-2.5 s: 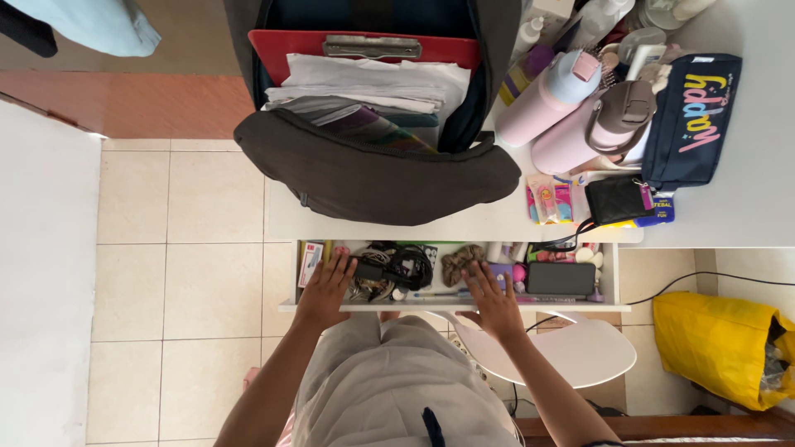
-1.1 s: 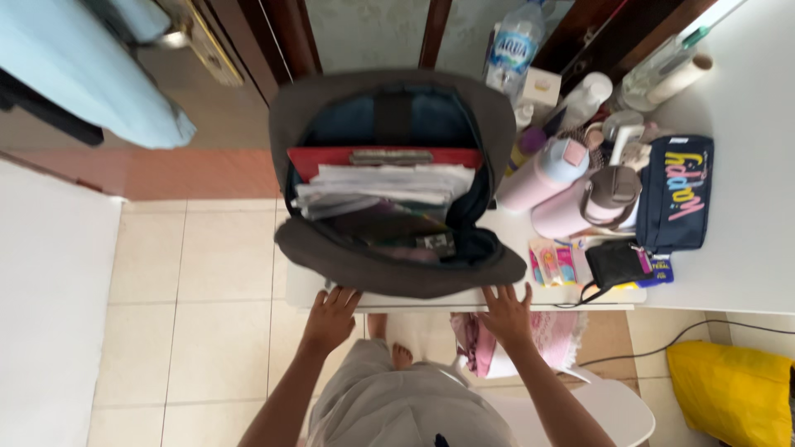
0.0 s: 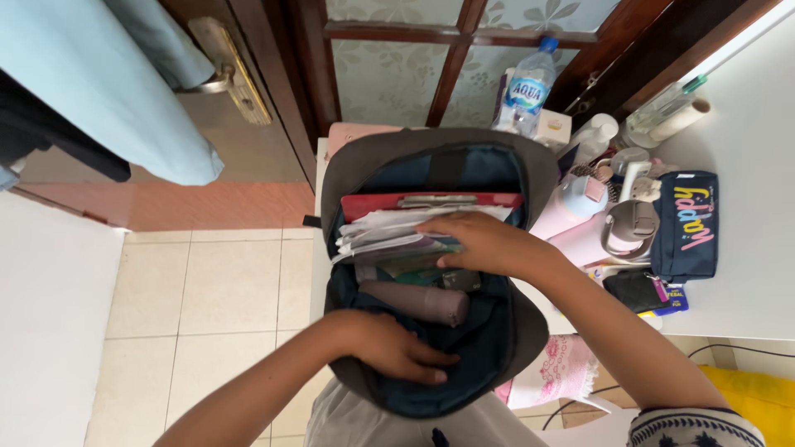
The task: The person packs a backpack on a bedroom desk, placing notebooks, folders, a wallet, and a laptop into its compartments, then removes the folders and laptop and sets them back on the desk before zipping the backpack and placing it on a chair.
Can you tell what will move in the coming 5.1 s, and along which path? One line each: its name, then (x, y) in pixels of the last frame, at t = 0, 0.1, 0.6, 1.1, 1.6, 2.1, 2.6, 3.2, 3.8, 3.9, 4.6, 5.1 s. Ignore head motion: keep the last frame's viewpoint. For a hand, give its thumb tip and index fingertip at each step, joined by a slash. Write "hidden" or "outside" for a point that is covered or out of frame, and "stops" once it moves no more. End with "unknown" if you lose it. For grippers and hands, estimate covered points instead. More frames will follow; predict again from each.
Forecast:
dark gray backpack: (432, 267) (433, 272) (439, 268) (424, 265) (434, 247) (435, 254) (439, 248) (446, 250) (418, 184) (417, 185) (428, 171) (420, 161)
all-pink thermos bottle: (416, 302) (416, 302) (448, 307) (449, 314) (422, 287) (388, 284) (410, 264) outside (505, 57) (500, 64) outside (666, 138)
left hand: (437, 380)/(450, 367) (436, 389)/(451, 371) (449, 321)/(457, 306) (449, 323)/(472, 309) (406, 292)/(432, 275) (380, 287)/(399, 277) (400, 280)/(431, 239) outside (436, 156)/(426, 122) (434, 163)/(425, 124) (539, 58)/(537, 10) (621, 204)/(622, 138)
right hand: (442, 267)/(418, 229) (443, 265)/(419, 226) (461, 275)/(456, 268) (455, 281)/(445, 258) (465, 275)/(426, 237) (455, 305)/(421, 271) (446, 306)/(426, 278) (504, 61)/outside (493, 70)/(483, 43) (485, 71)/(476, 49) outside (642, 132)/(684, 109)

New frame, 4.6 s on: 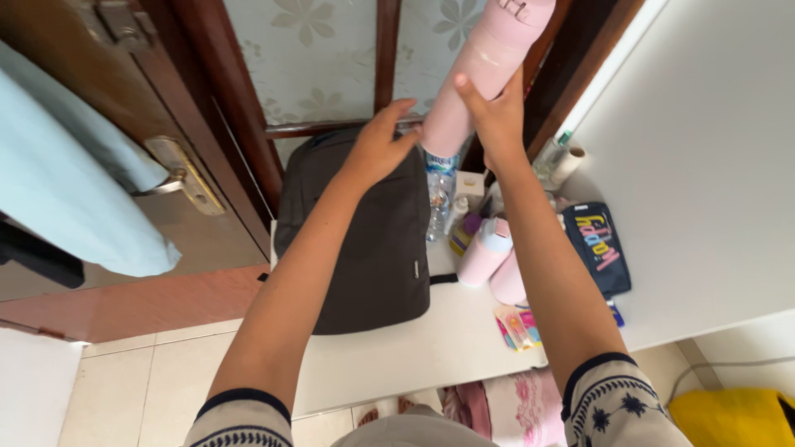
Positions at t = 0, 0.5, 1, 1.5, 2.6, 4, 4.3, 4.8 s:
dark gray backpack: (360, 233) (352, 227) (352, 227) (352, 227) (352, 227) (354, 229) (347, 225) (349, 247)
all-pink thermos bottle: (482, 72) (535, 174) (520, 266) (491, 274) (467, 217) (443, 213) stops
left hand: (420, 134)/(412, 102) (514, 235)/(506, 183) (494, 307)/(503, 262) (477, 310)/(475, 272) (463, 246)/(444, 222) (313, 173)/(283, 157) (280, 154)/(284, 168) (350, 230)/(335, 243)
right hand: (459, 78)/(493, 47) (509, 176)/(539, 155) (498, 276)/(530, 252) (465, 280)/(495, 279) (448, 259)/(457, 254) (380, 161)/(401, 135) (391, 163)/(392, 160) (413, 264)/(398, 252)

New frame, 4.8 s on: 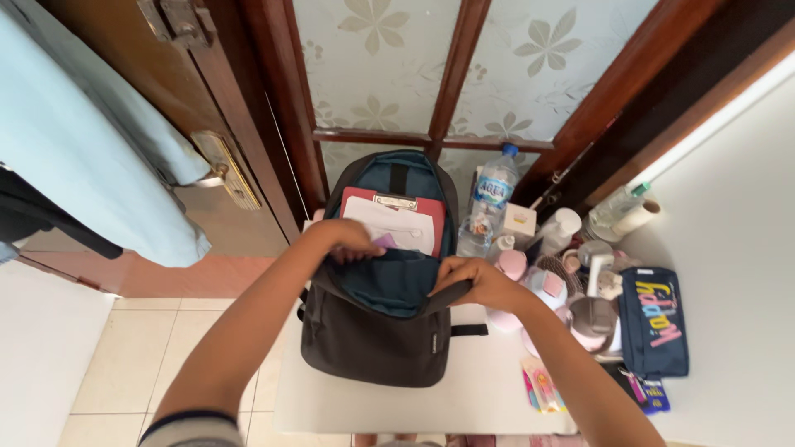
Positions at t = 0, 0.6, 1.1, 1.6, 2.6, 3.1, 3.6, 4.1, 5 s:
dark gray backpack: (383, 276) (389, 283) (385, 289) (381, 318) (364, 316) (365, 317) (356, 329) (343, 336) (361, 325)
gray computer mouse box: hidden hidden hidden hidden (380, 357) (361, 350) (356, 347) (406, 318) (347, 328)
stack of papers and colorful notebooks: (391, 230) (391, 230) (391, 230) (391, 230) (362, 305) (358, 305) (336, 314) stops
left hand: (386, 253)/(368, 261) (390, 260)/(386, 267) (384, 288)/(376, 295) (385, 398)/(400, 362) (327, 336)/(359, 289) (325, 344)/(366, 300) (325, 350)/(350, 296) (329, 337)/(325, 287) (352, 355)/(338, 313)
right hand: (449, 310)/(435, 294) (446, 212)/(454, 200) (435, 204)/(439, 206) (453, 221)/(457, 214) (453, 302)/(476, 296) (370, 359)/(362, 353) (397, 359)/(366, 339) (456, 357)/(444, 290) (362, 352)/(341, 307)

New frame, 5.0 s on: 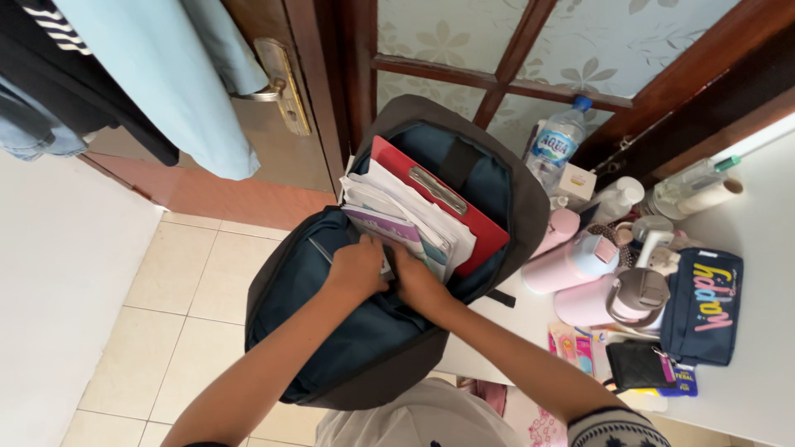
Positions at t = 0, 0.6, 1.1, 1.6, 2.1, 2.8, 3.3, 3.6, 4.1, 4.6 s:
dark gray backpack: (395, 261) (394, 262) (389, 266) (395, 260) (399, 256) (400, 253) (400, 253) (401, 251) (399, 254) (379, 263)
gray computer mouse box: (383, 261) (377, 249) (374, 249) (380, 249) (384, 251) (386, 263) (394, 257) (398, 258) (406, 245) (442, 226)
left hand: (384, 287)/(376, 245) (392, 271)/(362, 222) (386, 255)/(352, 219) (389, 253)/(360, 218) (384, 249)/(360, 217) (367, 239)/(384, 222) (411, 254)/(368, 222) (404, 235)/(370, 220) (379, 212)/(389, 236) (389, 225)/(392, 247)
right hand: (396, 284)/(381, 238) (372, 289)/(372, 275) (378, 299)/(383, 276) (399, 293)/(399, 272) (387, 294)/(390, 278) (397, 279)/(389, 266) (403, 299)/(395, 267) (400, 299)/(401, 270) (415, 248)/(439, 209) (441, 223)/(430, 155)

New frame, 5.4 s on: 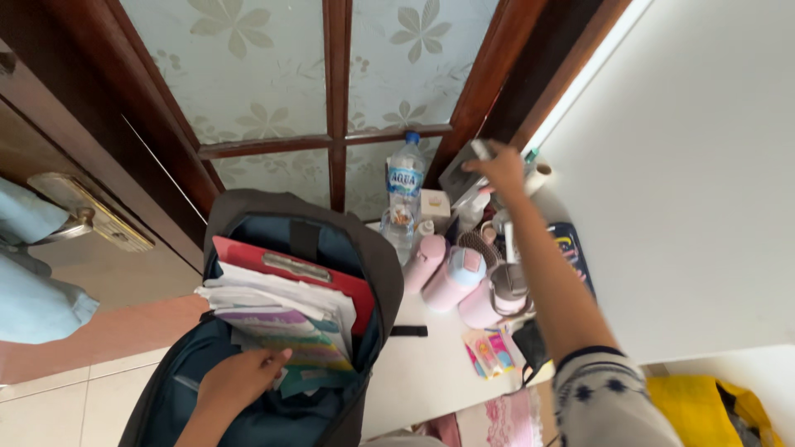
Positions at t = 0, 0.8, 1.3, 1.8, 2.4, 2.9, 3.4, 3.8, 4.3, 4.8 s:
dark gray backpack: (276, 329) (291, 298) (302, 274) (313, 253) (300, 324) (260, 355) (261, 373) (249, 388) (209, 420) (228, 404)
gray computer mouse box: (466, 174) (443, 187) stops
stack of papers and colorful notebooks: (283, 323) (289, 315) (297, 282) (297, 282) (297, 282) (297, 315) (287, 332) (289, 335) (292, 333) (301, 324)
right hand: (462, 167)/(481, 141) (429, 182)/(460, 154) (436, 183)/(463, 151) (455, 186)/(472, 166) (360, 131)/(364, 111) (274, 301)/(259, 283) (306, 336)/(296, 327) (323, 355)/(308, 340) (335, 375)/(362, 336) (334, 364)/(366, 311)

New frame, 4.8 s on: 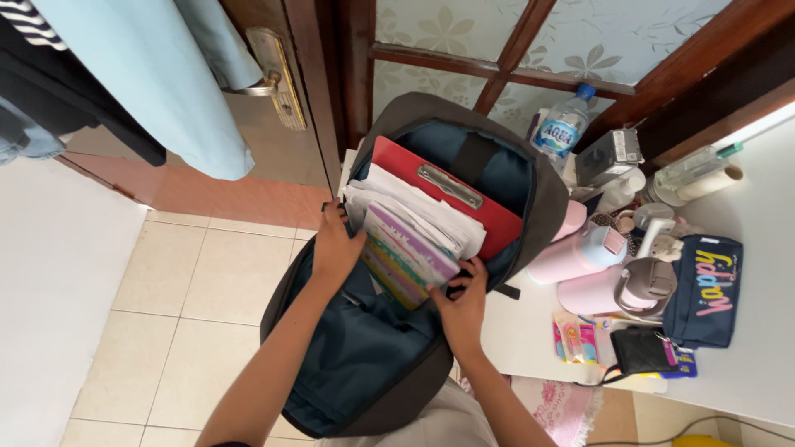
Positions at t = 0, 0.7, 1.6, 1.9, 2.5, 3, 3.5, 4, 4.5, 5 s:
stack of papers and colorful notebooks: (410, 242) (397, 243) (402, 265) (394, 267) (414, 254) (413, 248) (412, 312) (386, 310) (497, 195) (592, 169)
left hand: (363, 233)/(339, 202) (364, 241)/(342, 198) (357, 249)/(371, 205) (355, 247)/(356, 222) (361, 255)/(370, 227) (369, 269)/(371, 230) (354, 277)/(366, 260) (337, 279)/(337, 264) (395, 254)/(391, 208) (592, 125)/(579, 80)
right hand: (428, 290)/(473, 254) (416, 293)/(431, 259) (409, 313)/(419, 283) (408, 317)/(413, 285) (452, 302)/(456, 280) (434, 301)/(457, 280) (430, 331)/(431, 314) (445, 342)/(443, 321) (535, 299)/(557, 270) (663, 184)/(661, 168)

